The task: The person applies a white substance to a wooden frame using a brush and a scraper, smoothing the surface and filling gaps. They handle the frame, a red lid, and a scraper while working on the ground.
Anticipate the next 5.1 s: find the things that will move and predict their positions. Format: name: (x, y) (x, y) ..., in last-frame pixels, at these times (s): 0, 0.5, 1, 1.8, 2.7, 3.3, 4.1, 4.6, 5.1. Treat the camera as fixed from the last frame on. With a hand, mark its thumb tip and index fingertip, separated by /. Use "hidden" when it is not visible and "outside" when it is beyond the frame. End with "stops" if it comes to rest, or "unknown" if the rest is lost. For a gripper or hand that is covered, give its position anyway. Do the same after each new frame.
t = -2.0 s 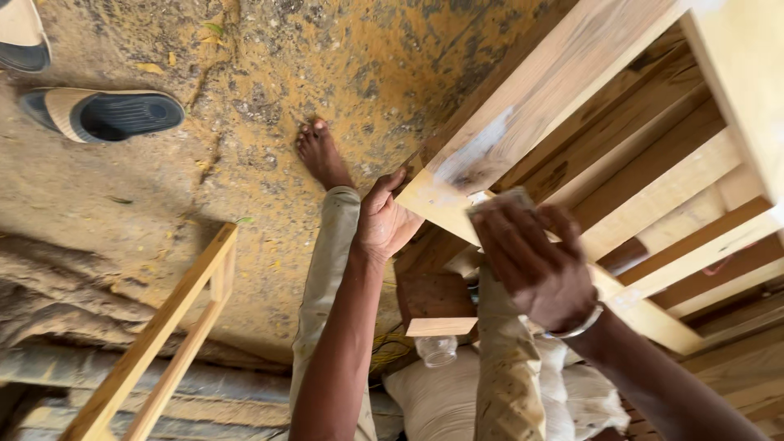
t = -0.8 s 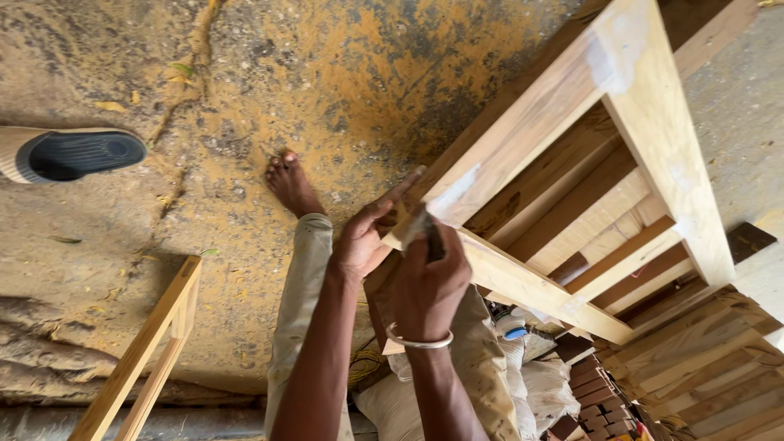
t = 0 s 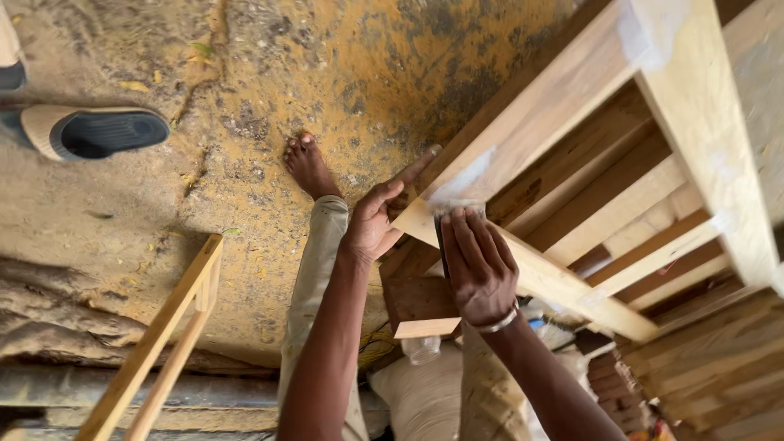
metal putty scraper: (456, 220) (431, 216) (529, 247) (435, 251) (561, 329) (591, 295) (469, 301) (444, 358) (518, 294)
reddish board with white putty: (590, 262) (590, 262) (590, 262) (590, 262) (590, 262) (590, 262) (461, 263) (442, 322) (463, 237)
left hand: (399, 185)/(434, 156) (396, 190)/(436, 157) (374, 181)/(418, 182) (347, 184)/(380, 162) (564, 308)/(547, 304) (485, 291)/(470, 301) (450, 290)/(420, 244) (450, 350)/(413, 308) (435, 296)/(401, 269)
right hand: (452, 245)/(448, 224) (436, 237)/(423, 214) (523, 252)/(527, 235) (438, 282)/(447, 251) (566, 323)/(560, 334) (594, 300)/(589, 293) (469, 302)/(467, 294) (449, 359)/(441, 351) (519, 290)/(521, 284)

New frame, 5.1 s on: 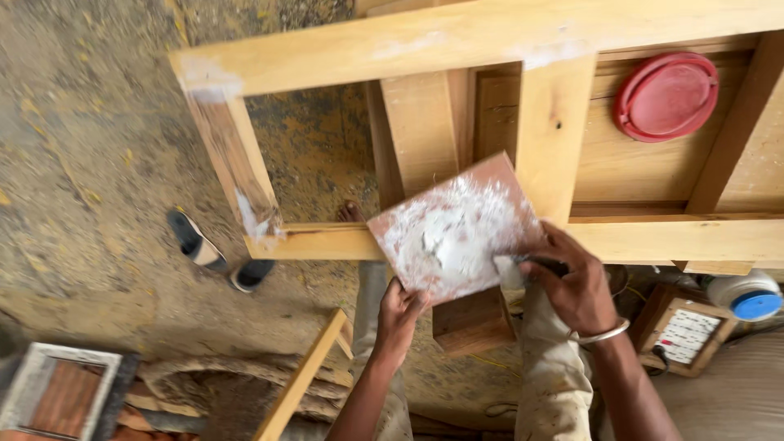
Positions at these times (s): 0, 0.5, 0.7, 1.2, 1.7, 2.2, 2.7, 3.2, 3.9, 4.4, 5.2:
metal putty scraper: (522, 268) (462, 281) (456, 263) (529, 295) (674, 312) (684, 229) (695, 221) (622, 186) (718, 211) (748, 202) (648, 217)
reddish board with white putty: (456, 233) (464, 233) (470, 229) (462, 227) (419, 189) stops
left hand: (425, 293)/(420, 279) (403, 247)/(370, 212) (411, 240)/(391, 207) (412, 213)/(401, 183) (683, 141)/(684, 109) (644, 128)/(647, 95) outside outside outside outside outside
right hand: (521, 263)/(523, 256) (475, 287)/(457, 274) (455, 285)/(440, 264) (529, 303)/(524, 284) (675, 319)/(677, 299) (654, 243)/(674, 217) (695, 225)/(702, 208) (625, 197)/(633, 178) (709, 227)/(711, 208) (751, 226)/(756, 194) (651, 231)/(639, 210)

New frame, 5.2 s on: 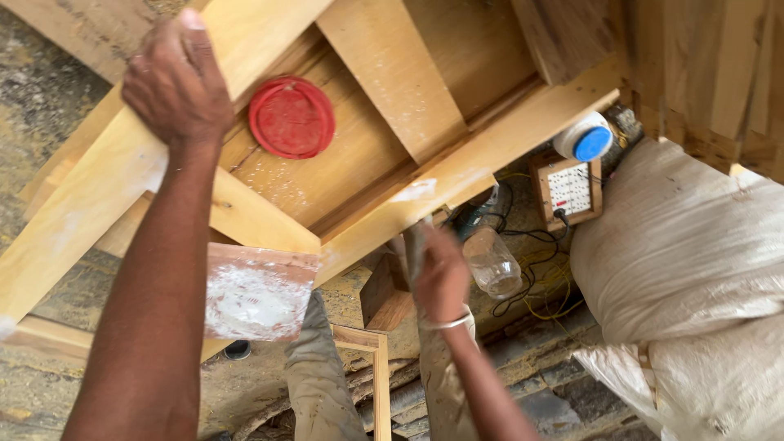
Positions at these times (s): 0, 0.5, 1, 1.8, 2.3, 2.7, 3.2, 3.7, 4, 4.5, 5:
metal putty scraper: (423, 230) (607, 125) (623, 98) (577, 101) (579, 90) (614, 73) (588, 88) (601, 65) (621, 90) (576, 102) (588, 88)
left hand: (187, 21)/(190, 47) (195, 33)/(189, 45) (195, 45)/(188, 87) (194, 45)/(193, 84) (212, 36)/(207, 70) (215, 31)/(208, 66) (215, 25)/(206, 59) (223, 35)/(215, 66) (226, 40)/(218, 70) (224, 29)/(216, 58) (214, 32)/(206, 64)
right hand: (430, 242)/(414, 228) (609, 128)/(601, 130) (622, 107)/(612, 110) (588, 124)/(574, 96) (593, 98)/(594, 74) (622, 89)/(607, 60) (596, 109)/(586, 90) (610, 95)/(602, 74) (623, 103)/(627, 75) (572, 114)/(566, 93) (594, 121)/(578, 93)

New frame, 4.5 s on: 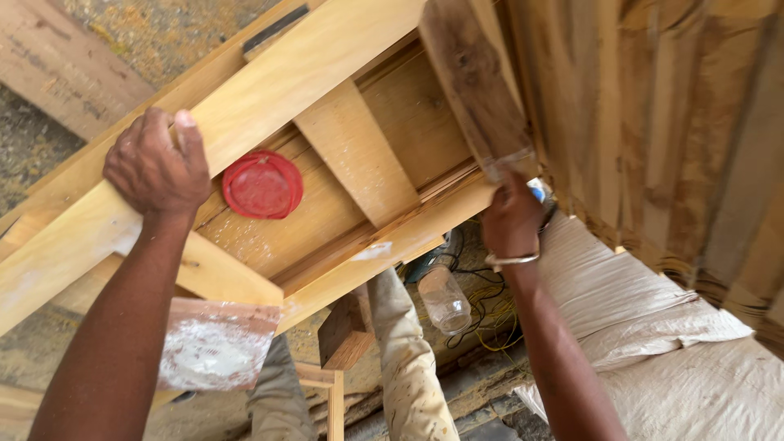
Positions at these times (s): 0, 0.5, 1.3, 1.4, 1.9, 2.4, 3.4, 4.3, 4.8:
metal putty scraper: (506, 175) (514, 166) (545, 170) (539, 175) (530, 167) (530, 191) (521, 175) (495, 188) (454, 41)
left hand: (178, 117)/(170, 137) (168, 121)/(160, 145) (172, 120)/(166, 147) (173, 121)/(166, 149) (183, 125)/(175, 143) (181, 126)/(170, 142) (187, 126)/(176, 146) (194, 125)/(181, 145) (193, 136)/(181, 150)
right hand: (503, 185)/(497, 167) (521, 193)/(506, 171) (553, 174)/(553, 160) (549, 176)/(546, 175) (535, 167)/(541, 160) (543, 192)/(539, 190) (538, 184)/(530, 164) (493, 201)/(487, 182) (457, 47)/(456, 24)

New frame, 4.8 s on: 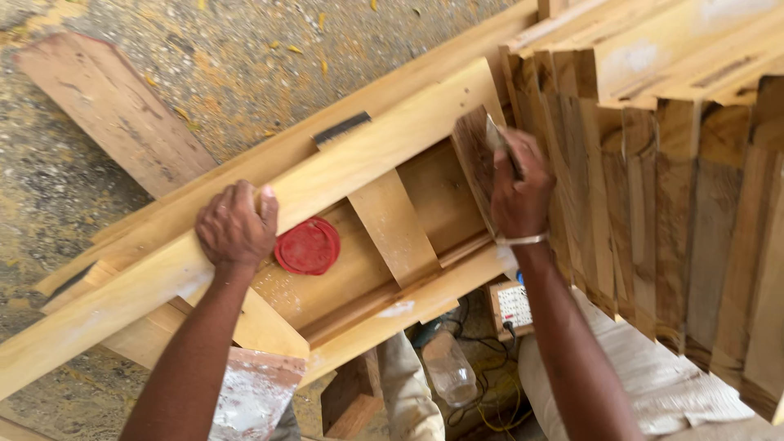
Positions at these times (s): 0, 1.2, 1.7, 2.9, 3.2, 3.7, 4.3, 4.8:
metal putty scraper: (501, 141) (483, 87) (467, 115) (480, 128) (491, 120) (503, 93) (486, 113) (480, 110)
left hand: (266, 185)/(248, 195) (277, 192)/(258, 197) (285, 192)/(263, 192) (285, 190)/(266, 194) (288, 192)/(267, 196) stops
right hand: (504, 146)/(503, 128) (480, 92)/(475, 78) (492, 112)/(473, 109) (512, 132)/(488, 118) (512, 126)/(499, 111) (514, 103)/(506, 91) (495, 110)/(484, 91) (482, 102)/(483, 95)

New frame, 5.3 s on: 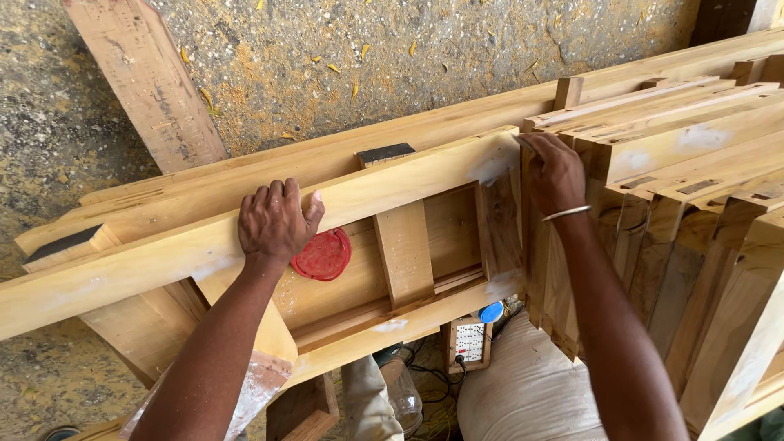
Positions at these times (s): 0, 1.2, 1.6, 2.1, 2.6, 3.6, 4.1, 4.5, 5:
metal putty scraper: (522, 143) (496, 174) (390, 339) (351, 413) (376, 410) (385, 424) (365, 427) (257, 438) (225, 433)
reddish board with white putty: (255, 392) (255, 392) (255, 392) (244, 418) (197, 414) (219, 387) (220, 385) (207, 394) (187, 378)
left hand: (315, 196)/(290, 195) (326, 179)/(300, 162) (293, 224)/(274, 203) (188, 426)/(194, 412) (110, 430)/(150, 410) (132, 402)/(172, 372) (134, 413)/(171, 382) (119, 439)/(157, 402) (88, 439)/(136, 394)
right hand: (540, 154)/(522, 136) (499, 189)/(494, 180) (389, 351)/(385, 339) (353, 424)/(348, 412) (374, 421)/(372, 409) (385, 428)/(379, 415) (366, 436)/(359, 425) outside/(262, 429) (242, 432)/(247, 417)

